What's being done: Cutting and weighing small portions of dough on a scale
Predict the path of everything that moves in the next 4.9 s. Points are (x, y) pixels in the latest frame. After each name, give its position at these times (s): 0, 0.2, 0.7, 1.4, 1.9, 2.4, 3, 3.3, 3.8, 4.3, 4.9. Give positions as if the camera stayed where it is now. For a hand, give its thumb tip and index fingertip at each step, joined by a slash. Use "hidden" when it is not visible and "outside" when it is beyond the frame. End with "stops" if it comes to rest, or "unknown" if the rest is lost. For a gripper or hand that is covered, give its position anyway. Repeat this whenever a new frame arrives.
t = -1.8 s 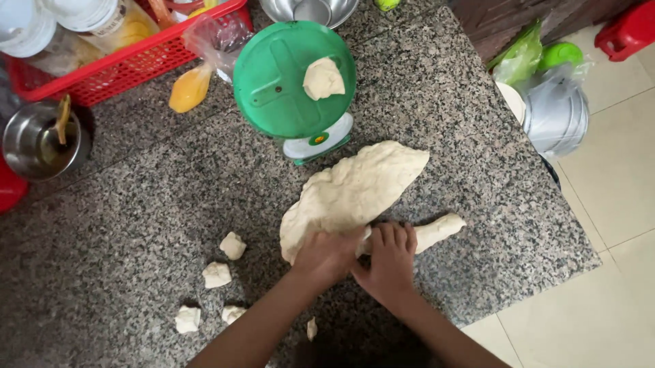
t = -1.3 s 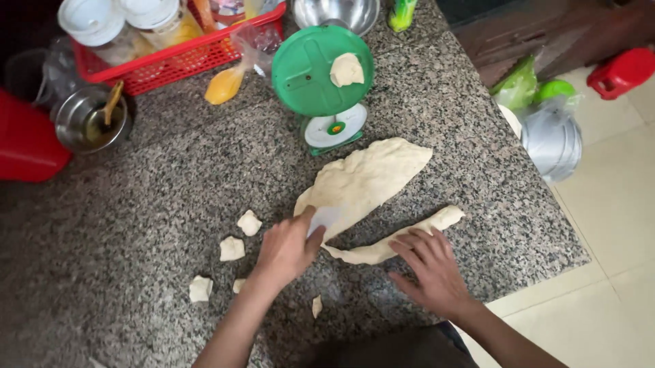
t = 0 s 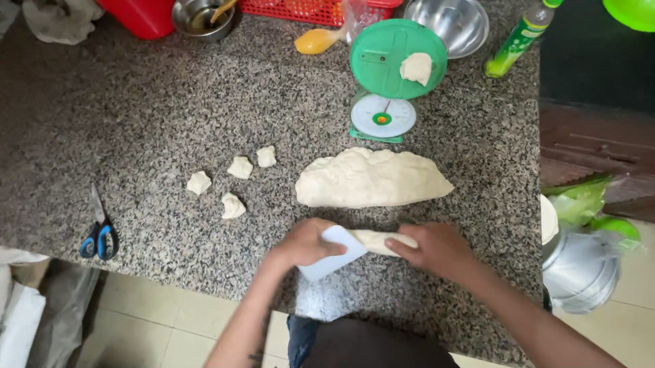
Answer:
white plastic dough scraper: (334, 254) (312, 254) (304, 242) (327, 243) (324, 252) (299, 248) (277, 273) (261, 251) (263, 237) (275, 260) (324, 243)
long dough strip: (387, 243) (377, 263) (370, 258) (378, 258) (383, 259) (378, 261) (378, 261) (378, 261) (371, 255) (360, 290) (384, 255)
small dough piece: (416, 68) (416, 68) (416, 68) (416, 68) (416, 68) (416, 68) (416, 71) (328, 192) (303, 249) (243, 191) (197, 223)
small dough piece: hidden hidden hidden (307, 240) (307, 240) (321, 198) (377, 49) stops
left hand: (347, 253)/(342, 240) (320, 252)/(314, 239) (308, 258)/(307, 245) (322, 267)/(322, 252) (314, 272)/(319, 246) (298, 273)/(290, 254) (283, 290)/(262, 273) (278, 264)/(262, 255) (275, 247)/(255, 237) (285, 283)/(274, 270) (332, 267)/(321, 253)
right hand: (388, 240)/(402, 248) (377, 279)/(381, 236) (329, 260)/(324, 238) (336, 255)/(327, 239) (334, 257)/(328, 245) (315, 210)/(315, 195) (412, 83)/(415, 63) (320, 206)/(312, 182) (296, 264)/(280, 244) (210, 193)/(200, 181) (346, 265)/(344, 240)

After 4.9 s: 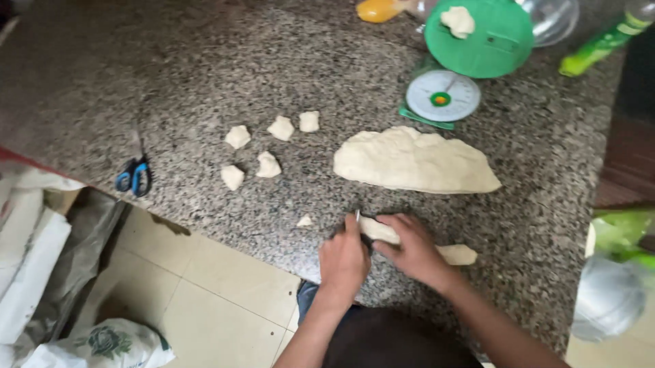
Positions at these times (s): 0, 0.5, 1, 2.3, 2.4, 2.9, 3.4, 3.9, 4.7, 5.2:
white plastic dough scraper: (358, 218) (383, 225) (382, 229) (307, 248) (288, 244) (284, 224) (299, 214) (373, 228) (367, 221) (349, 219)
long dough strip: (414, 241) (423, 244) (427, 247) (421, 243) stops
small dough piece: (457, 21) (457, 21) (457, 21) (375, 97) (331, 174) (321, 233) (455, 38) (462, 30) stops
small dough piece: hidden (496, 34) (496, 34) (496, 34) (496, 34) (496, 34) (503, 40) (510, 45) (397, 196) (371, 208)
left hand: (362, 243)/(354, 227) (379, 261)/(377, 230) (364, 257)/(376, 221) (306, 269)/(297, 246) (291, 263)/(280, 248) (289, 240)/(274, 226) (297, 234)/(288, 211) (342, 243)/(376, 227) (350, 220)/(358, 217) (345, 217)/(357, 209)
right hand: (376, 244)/(377, 219) (385, 241)/(384, 229) (385, 242)/(383, 231) (389, 84)/(384, 61) (338, 179)/(327, 171) (314, 242)/(323, 232) (450, 54)/(467, 26) (504, 49)/(521, 28) (396, 193)/(393, 179) (367, 205)/(359, 195)

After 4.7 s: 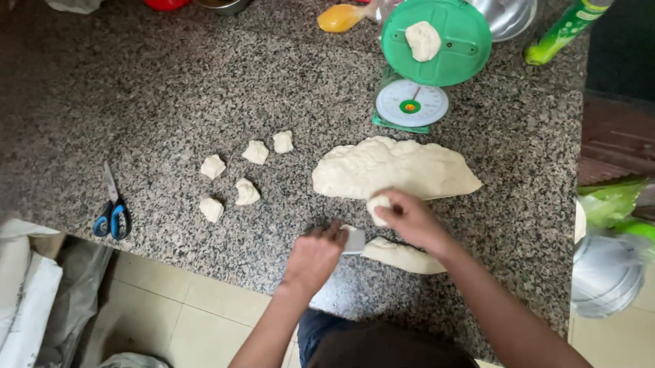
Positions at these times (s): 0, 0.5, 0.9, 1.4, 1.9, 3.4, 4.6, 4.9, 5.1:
white plastic dough scraper: (351, 241) (331, 244) (316, 232) (311, 236) (305, 230) (325, 224) (369, 209) (323, 251) (322, 228)
long dough strip: (407, 259) (407, 259) (407, 259) (407, 259) (407, 259) (376, 243) (399, 246) (393, 249) (393, 249)
small dough piece: (380, 209) (356, 223) (388, 152) (302, 108) (227, 135) stops
left hand: (333, 243)/(342, 238) (326, 242)/(338, 232) (299, 246)/(310, 228) (300, 253)/(298, 233) (282, 237)/(289, 238) (328, 248)/(322, 236) (360, 229)/(361, 218) (309, 267)/(314, 257) (314, 252)/(313, 235)
right hand: (376, 210)/(372, 195) (348, 226)/(340, 215) (379, 150)/(380, 145) (286, 106)/(282, 93) (251, 131)/(263, 110) (352, 253)/(356, 225) (357, 250)/(358, 230) (336, 237)/(338, 201) (334, 227)/(333, 213)

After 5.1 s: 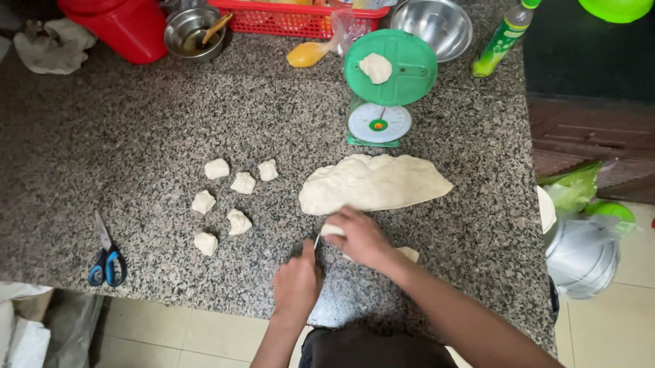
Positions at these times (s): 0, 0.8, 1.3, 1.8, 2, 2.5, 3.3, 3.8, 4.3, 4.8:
white plastic dough scraper: (316, 242) (331, 244) (355, 237) (306, 274) (301, 284) (281, 263) (297, 247) (314, 242) (339, 242) (337, 256)
long dough strip: (394, 255) (394, 255) (394, 255) (394, 255) (394, 255) (394, 255) (373, 257) (351, 249) (360, 253) (362, 248)
small dough piece: (376, 67) (353, 94) (372, 191) (317, 250) (310, 259) (285, 133) (251, 147) stops
small dough piece: (333, 230) (412, 75) stops
left hand: (311, 266)/(308, 251) (310, 263)/(329, 251) (341, 248)/(348, 242) (289, 278)/(297, 270) (288, 287)/(293, 274) (269, 277)/(269, 262) (285, 263)/(287, 253) (317, 267)/(314, 248) (334, 272)/(334, 251) (324, 279)/(333, 257)
right hand: (327, 239)/(324, 227) (341, 100)/(350, 84) (369, 188)/(366, 178) (316, 253)/(308, 242) (306, 266)/(309, 256) (272, 128)/(266, 108) (348, 265)/(362, 250) (338, 258)/(338, 235) (344, 254)/(345, 245) (342, 254)/(346, 241)

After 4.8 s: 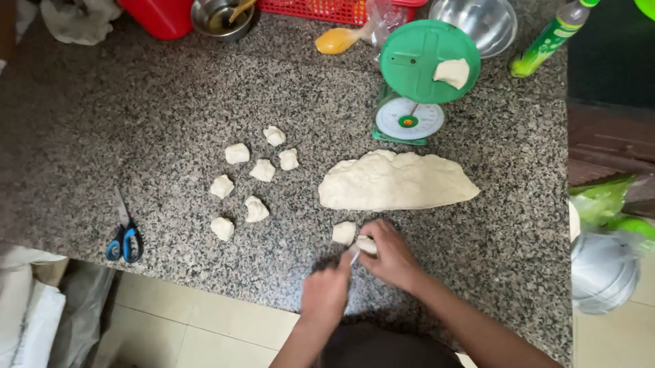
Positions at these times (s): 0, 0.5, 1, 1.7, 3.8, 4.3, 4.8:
white plastic dough scraper: (354, 255) (327, 236) (347, 248) (337, 246) (297, 280) (297, 280) (297, 274)
long dough strip: (379, 248) (379, 253) (379, 253) (379, 253) (379, 248) (374, 252) (359, 248)
small dough piece: (451, 73) (451, 73) (452, 79) (367, 213) (285, 191) stops
small dough piece: (344, 233) (377, 161) (411, 69) stops
left hand: (338, 276)/(349, 255) (321, 261)/(319, 244) (330, 259)/(342, 249) (320, 256)/(327, 250) unknown
right hand: (358, 252)/(363, 240) (368, 173)/(373, 143) (451, 87)/(457, 69) (360, 214)/(365, 198) (377, 247)/(379, 222) (360, 257)/(364, 239) (352, 265)/(359, 232)

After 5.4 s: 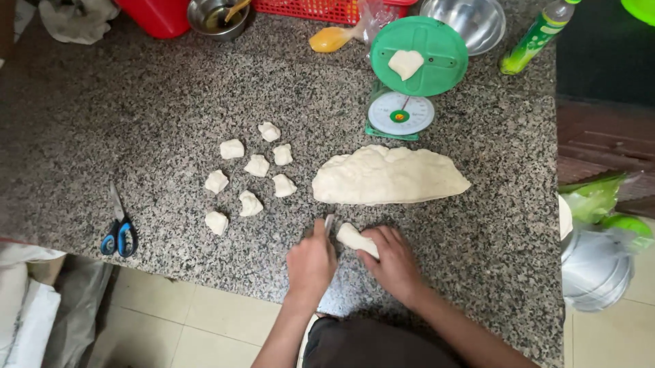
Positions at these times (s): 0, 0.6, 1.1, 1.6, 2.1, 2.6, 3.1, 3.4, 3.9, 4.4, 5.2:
white plastic dough scraper: (329, 225) (374, 220) (332, 254) (330, 240) (371, 252) (391, 251) (380, 247) (299, 263) (307, 273) (329, 245) (377, 240)
long dough strip: (363, 242) (382, 238) (378, 242) (372, 246) (372, 246) (372, 246) (372, 246) (369, 245) (363, 244) (356, 242) (361, 238)
small dough piece: (405, 63) (405, 63) (405, 63) (405, 63) (403, 134) (398, 274) (397, 274) (364, 244) (285, 228) stops
small dough piece: hidden (349, 228) (345, 231) (440, 72) (447, 69) stops
left hand: (329, 245)/(329, 232) (363, 242)/(365, 223) (320, 274)/(324, 259) (321, 260)/(322, 244) (360, 272)/(364, 245) (386, 274)/(382, 256) (378, 267)/(366, 240) (305, 277)/(288, 259) (309, 291)/(298, 269) (330, 266)/(325, 249) (371, 259)/(371, 241)
right hand: (361, 254)/(365, 235) (371, 252)/(363, 227) (340, 242)/(339, 217) (426, 85)/(440, 50) (405, 139)/(414, 115) (399, 281)/(395, 261) (390, 282)/(397, 269) (360, 257)/(360, 241) (323, 232)/(331, 202) (352, 255)/(356, 232) (377, 254)/(374, 243)

